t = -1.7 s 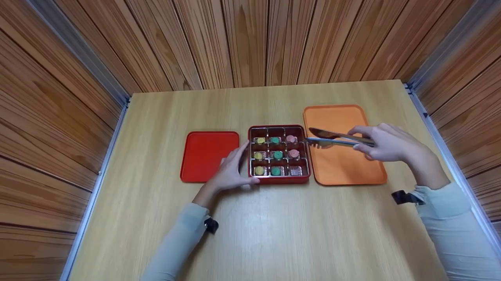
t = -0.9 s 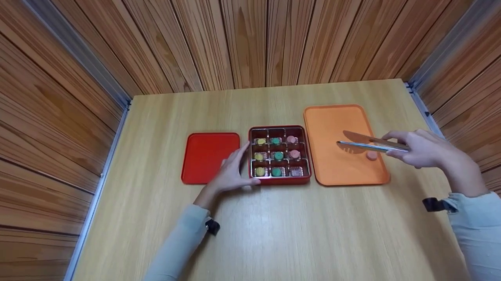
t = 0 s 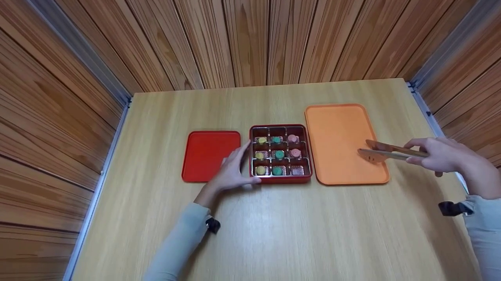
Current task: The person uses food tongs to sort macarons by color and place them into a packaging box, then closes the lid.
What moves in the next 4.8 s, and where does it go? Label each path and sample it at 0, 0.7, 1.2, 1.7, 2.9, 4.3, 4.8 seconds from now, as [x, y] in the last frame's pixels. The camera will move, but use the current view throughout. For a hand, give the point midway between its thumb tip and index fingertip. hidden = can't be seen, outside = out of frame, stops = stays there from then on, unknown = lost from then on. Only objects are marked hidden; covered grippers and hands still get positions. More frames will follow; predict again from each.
metal food tongs: [401, 153] [402, 154] [401, 148] [387, 144] [344, 147] [331, 160] [331, 158]
pink macaron: hidden hidden [371, 147] [356, 144] hidden hidden [298, 169]
right hand: [409, 157] [410, 159] [408, 154] [393, 151] [350, 153] [339, 163] [338, 162]

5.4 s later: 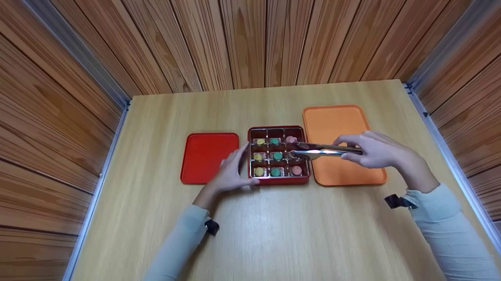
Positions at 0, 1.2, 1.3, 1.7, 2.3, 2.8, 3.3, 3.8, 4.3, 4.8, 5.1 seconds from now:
metal food tongs: [334, 151] [367, 132] [370, 131] [386, 132] [401, 132] [400, 134] stops
right hand: [342, 155] [372, 136] [375, 136] [391, 135] [404, 132] [402, 132] [403, 133] [400, 136] [401, 136] [407, 123] [389, 120]

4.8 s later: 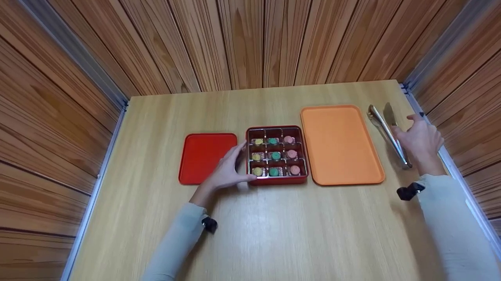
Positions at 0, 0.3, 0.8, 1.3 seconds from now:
left hand: [255, 158] [251, 153] [238, 147] [224, 146]
right hand: [403, 123] [386, 120] [352, 112] [319, 113]

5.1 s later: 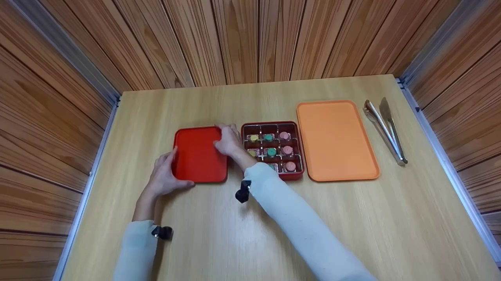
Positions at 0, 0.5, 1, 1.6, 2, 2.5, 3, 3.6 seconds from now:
red square box lid: [200, 155] [200, 156] [200, 153] [210, 146] [224, 141] [243, 135] [261, 134] [272, 131]
left hand: [189, 164] [191, 167] [191, 165] [199, 158] [212, 153] [231, 147] [249, 145] [258, 137]
right hand: [218, 133] [217, 135] [217, 132] [228, 124] [240, 118] [258, 114] [275, 112] [287, 109]

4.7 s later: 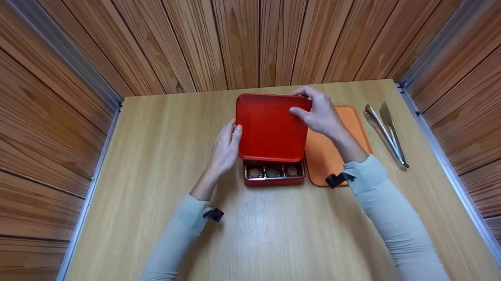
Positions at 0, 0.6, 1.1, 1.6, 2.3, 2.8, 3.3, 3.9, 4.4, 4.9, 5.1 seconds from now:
red square box lid: [272, 127] [267, 123] [266, 122] [264, 124] [266, 122] [263, 121] [266, 123] [269, 129] [271, 139] [273, 148] [272, 150]
left hand: [243, 123] [240, 121] [241, 126] [246, 122] [251, 125] [250, 125] [251, 127] [255, 137] [259, 149] [261, 158] [260, 161]
right hand: [294, 103] [293, 111] [297, 117] [294, 122] [283, 127] [283, 126] [283, 132] [284, 141] [284, 153] [285, 162] [285, 164]

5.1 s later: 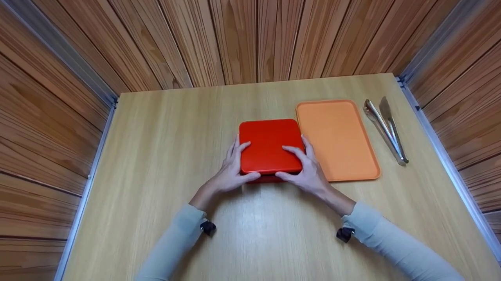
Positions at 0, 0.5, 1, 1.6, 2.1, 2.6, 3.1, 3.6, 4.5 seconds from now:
left hand: [259, 157] [260, 161] [259, 154] [255, 134] [257, 134] stops
right hand: [283, 160] [283, 164] [287, 154] [289, 127] [289, 126] [290, 125] [288, 132] stops

